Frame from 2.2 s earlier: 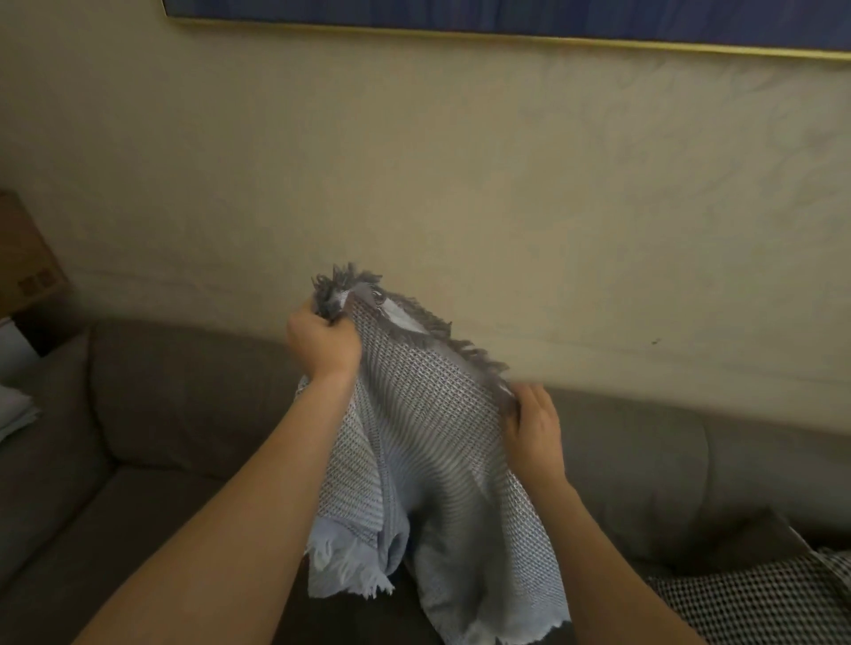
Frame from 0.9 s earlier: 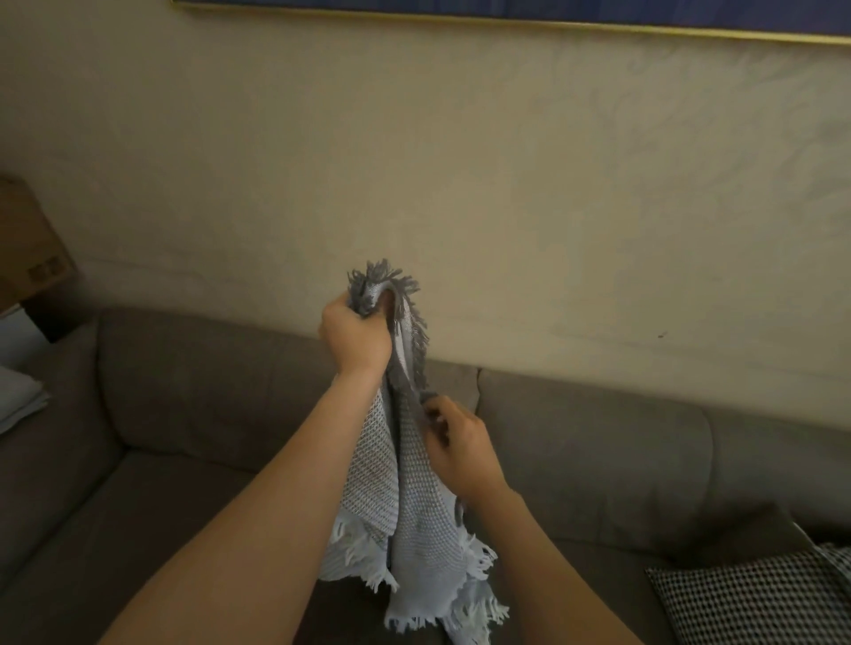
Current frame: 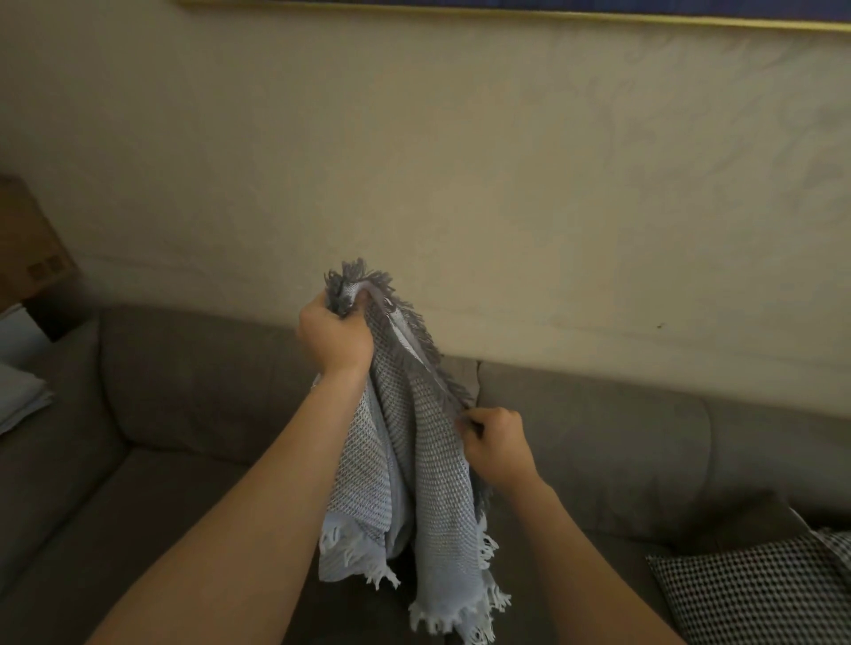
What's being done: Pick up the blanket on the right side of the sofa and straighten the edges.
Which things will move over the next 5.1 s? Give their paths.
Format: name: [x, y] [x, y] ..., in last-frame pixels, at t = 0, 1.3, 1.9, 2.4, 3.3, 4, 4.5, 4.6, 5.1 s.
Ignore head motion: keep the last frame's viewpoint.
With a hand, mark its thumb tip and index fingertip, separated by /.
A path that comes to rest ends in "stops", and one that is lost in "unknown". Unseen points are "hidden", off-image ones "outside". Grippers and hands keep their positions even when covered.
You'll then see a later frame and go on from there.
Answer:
gray and white fringed blanket: [412, 452] [452, 472] [442, 468] [435, 460] [398, 458] [405, 459] [407, 467] [417, 468] [418, 472]
left hand: [359, 290]/[355, 294] [408, 429]/[404, 419] [406, 372]/[405, 379] [404, 337]/[395, 362] [318, 270]/[320, 259] [337, 283]/[341, 272] [330, 289]/[337, 281] [326, 289]/[327, 277] [339, 291]/[338, 273]
right hand: [468, 423]/[479, 444] [529, 353]/[519, 324] [523, 350]/[515, 342] [506, 347]/[502, 349] [436, 436]/[447, 452] [438, 462]/[427, 451] [453, 478]/[480, 488] [479, 446]/[507, 466] [499, 554]/[516, 529]

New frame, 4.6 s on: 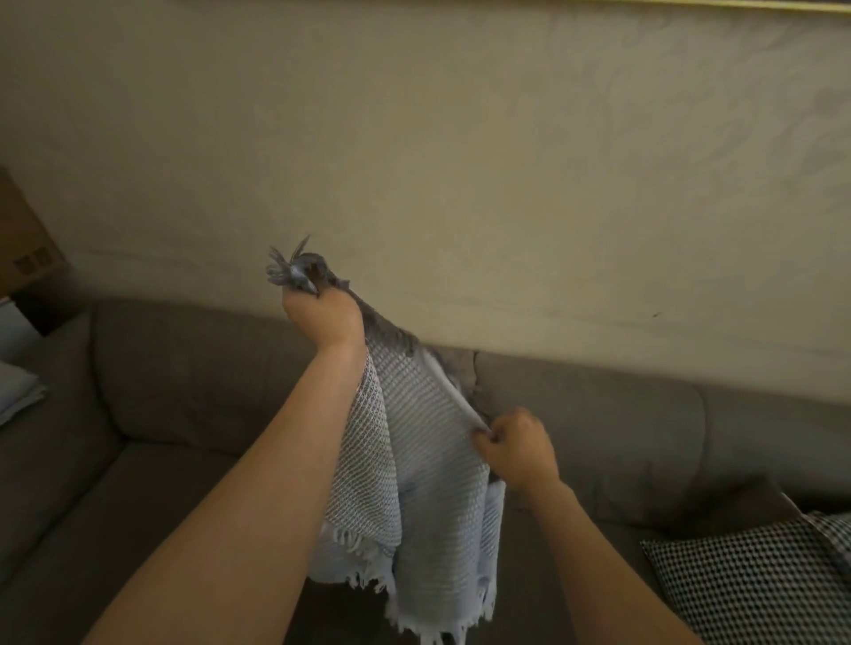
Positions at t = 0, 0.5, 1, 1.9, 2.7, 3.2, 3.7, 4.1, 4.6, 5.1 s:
gray and white fringed blanket: [415, 459] [415, 463] [400, 456] [413, 449] [425, 456] [433, 468] [406, 476] [405, 456] stops
left hand: [321, 280]/[321, 267] [334, 281]/[332, 263] [339, 278]/[341, 260] [328, 276]/[326, 260] [336, 276]/[337, 262] [349, 277]/[354, 267] [357, 277]/[355, 262] [347, 279]/[344, 259] [344, 283]/[337, 258] [350, 281]/[350, 260]
right hand: [477, 436]/[504, 455] [496, 543]/[513, 518] [431, 445]/[449, 434] [480, 395]/[485, 401] [511, 472]/[506, 466] [516, 469]/[518, 471] [405, 457]/[436, 443] [452, 463]/[451, 465] [462, 449]/[471, 458] [448, 455]/[446, 448]

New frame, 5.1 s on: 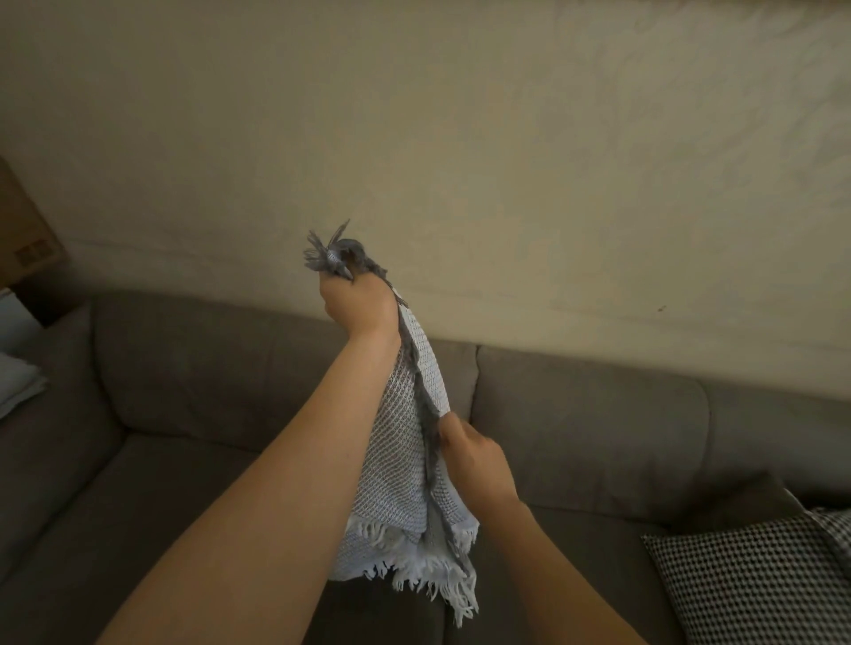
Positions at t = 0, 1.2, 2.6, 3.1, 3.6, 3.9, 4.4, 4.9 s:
gray and white fringed blanket: [410, 452] [417, 453] [427, 439] [436, 438] [434, 460] [434, 466] [458, 473] [463, 522]
left hand: [352, 272]/[352, 251] [347, 279]/[347, 262] [324, 279]/[315, 270] [330, 289]/[331, 290] [355, 312]/[358, 299] [347, 304]/[346, 290] [358, 338]/[356, 348] [456, 411]/[456, 418]
right hand: [450, 450]/[449, 443] [473, 459]/[495, 461] [517, 422]/[510, 419] [544, 395]/[536, 394] [535, 453]/[525, 450] [532, 468]/[532, 476] [545, 381]/[537, 400] [440, 450]/[454, 412]

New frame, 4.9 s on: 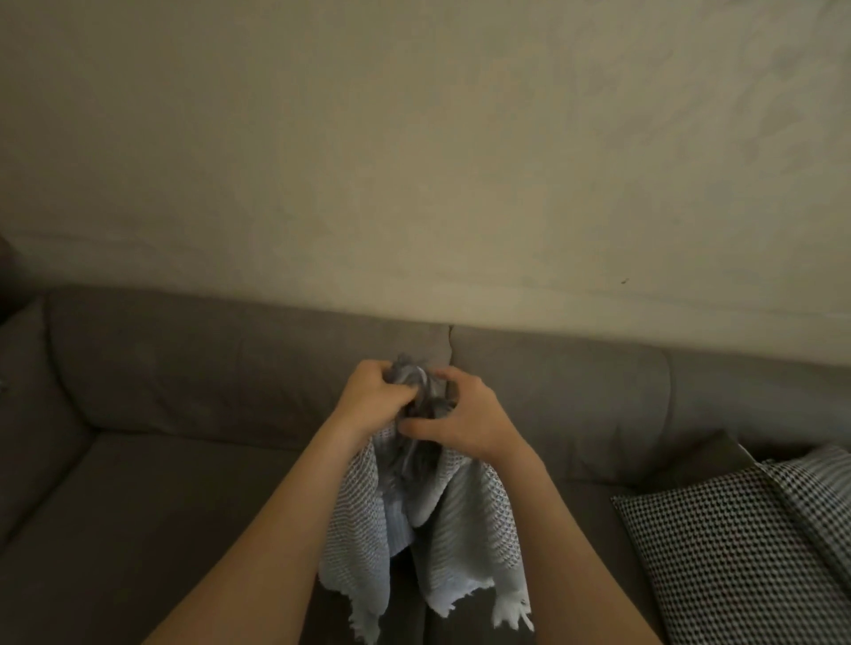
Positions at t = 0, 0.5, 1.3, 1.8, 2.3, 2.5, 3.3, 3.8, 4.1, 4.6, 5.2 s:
gray and white fringed blanket: [428, 492] [434, 490] [438, 484] [443, 479] [445, 488] [444, 487] [431, 502] [435, 504] [435, 487] [422, 479] [417, 491]
left hand: [420, 386]/[420, 393] [420, 403]/[417, 406] [452, 401]/[437, 413] [423, 414]/[399, 413] [434, 409]/[436, 403] [437, 415]/[403, 407] [405, 410]/[416, 380] [404, 402]/[413, 407] [362, 383]/[379, 377] [373, 392]/[377, 385] [416, 395]/[412, 373]
right hand: [403, 425]/[418, 388] [479, 366]/[487, 394] [442, 425]/[437, 393] [508, 386]/[508, 396] [446, 403]/[446, 406] [487, 401]/[494, 408] [432, 408]/[428, 379] [423, 414]/[433, 400] [439, 421]/[459, 432] [441, 403]/[432, 415] [422, 397]/[438, 416]

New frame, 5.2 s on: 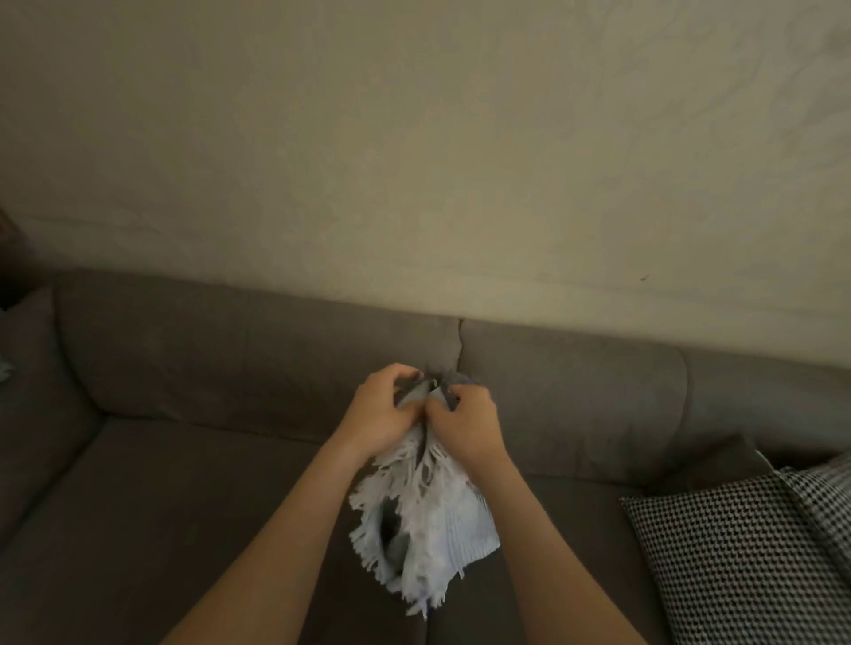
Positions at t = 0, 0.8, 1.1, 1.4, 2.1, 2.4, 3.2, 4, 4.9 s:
gray and white fringed blanket: [425, 499] [428, 514] [429, 516] [431, 519] [431, 524] [431, 523] [417, 516] [427, 505] [436, 414]
left hand: [426, 398]/[422, 374] [425, 428]/[430, 413] [428, 427]/[429, 410] [428, 423]/[436, 405] [444, 427]/[435, 410] [431, 437]/[430, 418] [419, 413]/[414, 401] [409, 431]/[443, 385] [428, 354]/[414, 340]
right hand: [432, 400]/[449, 422] [434, 433]/[445, 439] [434, 415]/[435, 424] [439, 425]/[442, 435] [445, 423]/[445, 436] [447, 422]/[446, 438] [436, 406]/[433, 425] [432, 417]/[426, 405] [504, 258]/[516, 236]

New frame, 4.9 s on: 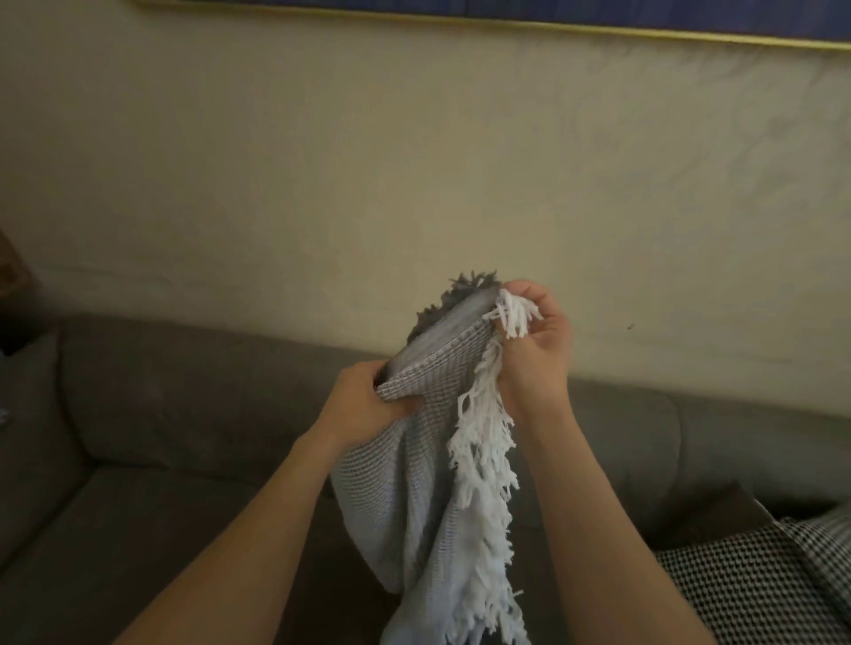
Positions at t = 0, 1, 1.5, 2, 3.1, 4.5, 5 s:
gray and white fringed blanket: [432, 459] [403, 492] [426, 502] [409, 482] [458, 484] [413, 457] [421, 428]
left hand: [425, 401]/[411, 387] [393, 484]/[367, 460] [370, 432]/[363, 431] [322, 420]/[340, 393] [359, 491]/[350, 489] [337, 290]/[336, 280] [293, 265]/[289, 252]
right hand: [493, 313]/[502, 294] [455, 376]/[459, 348] [492, 383]/[487, 351] [540, 386]/[530, 367] [548, 398]/[536, 367] [463, 425]/[481, 386] [550, 367]/[542, 343]

